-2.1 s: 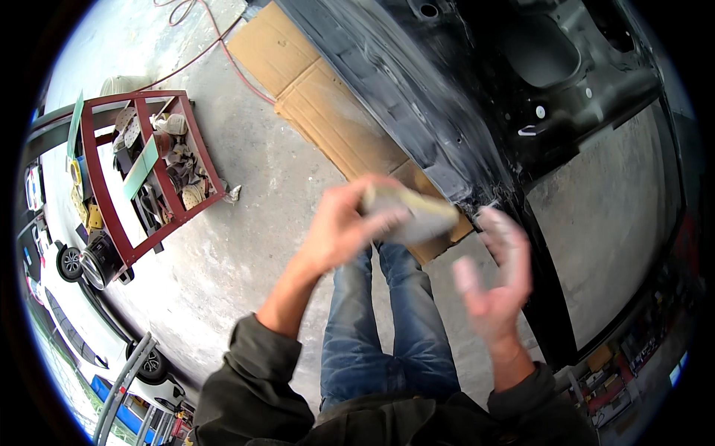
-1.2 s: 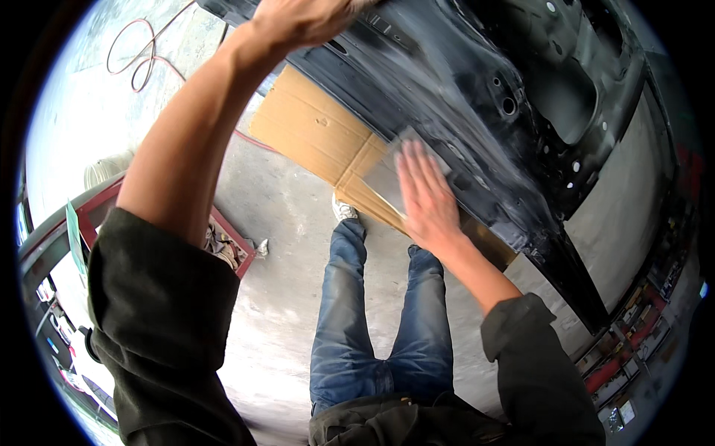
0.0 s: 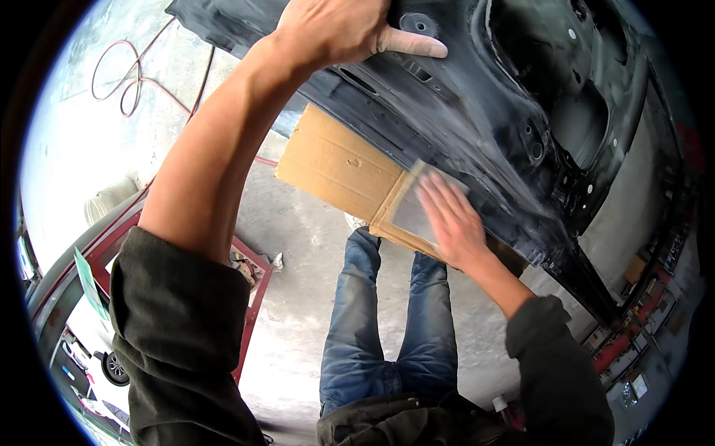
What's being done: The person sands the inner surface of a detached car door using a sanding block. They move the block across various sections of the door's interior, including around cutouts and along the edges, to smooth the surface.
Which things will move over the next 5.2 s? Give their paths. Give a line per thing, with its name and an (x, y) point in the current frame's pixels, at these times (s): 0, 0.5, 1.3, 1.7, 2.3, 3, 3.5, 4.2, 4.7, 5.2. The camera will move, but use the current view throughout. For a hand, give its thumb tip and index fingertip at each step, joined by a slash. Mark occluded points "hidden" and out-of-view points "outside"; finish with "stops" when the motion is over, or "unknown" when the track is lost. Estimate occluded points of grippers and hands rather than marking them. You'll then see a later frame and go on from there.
gray sanding sponge with yellow edge: (428, 204) (407, 186) (364, 134) (432, 194) (496, 272) (479, 176) (545, 238) (505, 149) (499, 153) (523, 207)
left hand: (437, 58)/outside (430, 60)/outside (415, 48)/outside (418, 36)/outside (420, 28)/outside (410, 10)/outside (390, 15)/outside (381, 7)/outside outside outside
right hand: (437, 215)/(424, 185) (401, 205)/(399, 156) (379, 150)/(367, 109) (429, 212)/(440, 174) (492, 289)/(509, 253) (478, 195)/(475, 154) (538, 253)/(555, 224) (489, 173)/(522, 123) (479, 178)/(516, 133) (510, 229)/(538, 189)

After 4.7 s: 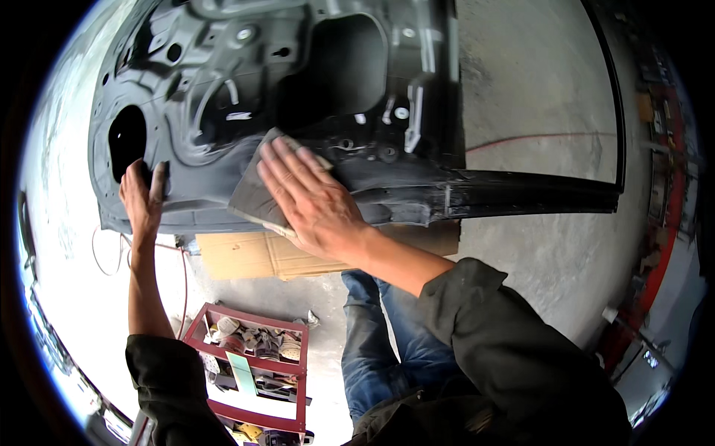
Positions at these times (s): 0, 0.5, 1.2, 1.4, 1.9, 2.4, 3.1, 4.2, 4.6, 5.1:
gray sanding sponge with yellow edge: (278, 183) (356, 190) (396, 195) (524, 196) (560, 190) (492, 187) (464, 181) (522, 226) (573, 182) (531, 177)
left hand: (159, 167)/(141, 159) (152, 168)/(135, 162) (130, 176)/(128, 174) (130, 176)/(127, 172) (127, 184)/(126, 182) (127, 184)/(124, 181) (119, 178)/(114, 176) (308, 146)/(311, 120) (446, 141)/(424, 155) (453, 139)/(449, 145)
right hand: (288, 209)/(270, 162) (371, 212)/(346, 168) (417, 208)/(393, 180) (522, 213)/(523, 177) (561, 212)/(567, 179) (500, 209)/(500, 175) (462, 201)/(464, 168) (509, 203)/(533, 204) (569, 170)/(585, 189) (530, 166)/(545, 175)

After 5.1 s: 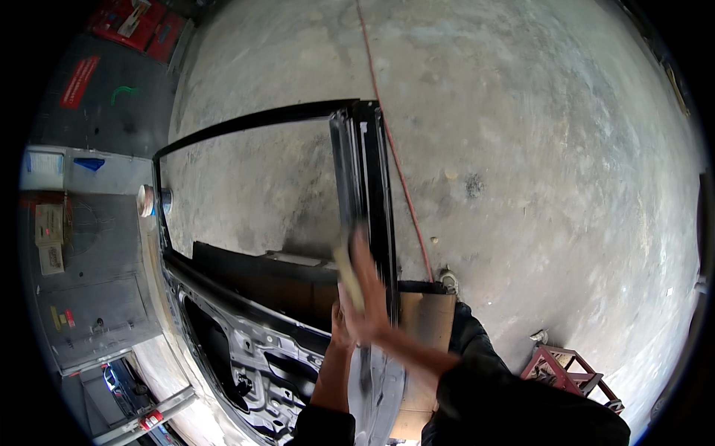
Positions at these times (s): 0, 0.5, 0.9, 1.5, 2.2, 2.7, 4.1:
gray sanding sponge with yellow edge: (350, 274) (352, 360) (358, 363) (408, 110) (400, 146) (404, 169) (411, 312)
left hand: (342, 298)/(353, 281) (322, 275)/(354, 273) (327, 272)/(368, 275) (358, 277)/(374, 271) (356, 282)/(372, 283) (357, 284)/(372, 286) (359, 276)/(377, 277)
right hand: (338, 280)/(352, 237) (341, 365)/(359, 332) (347, 373)/(363, 345) (408, 138)/(382, 118) (401, 174)/(380, 169) (407, 200)/(380, 200) (404, 334)/(394, 324)

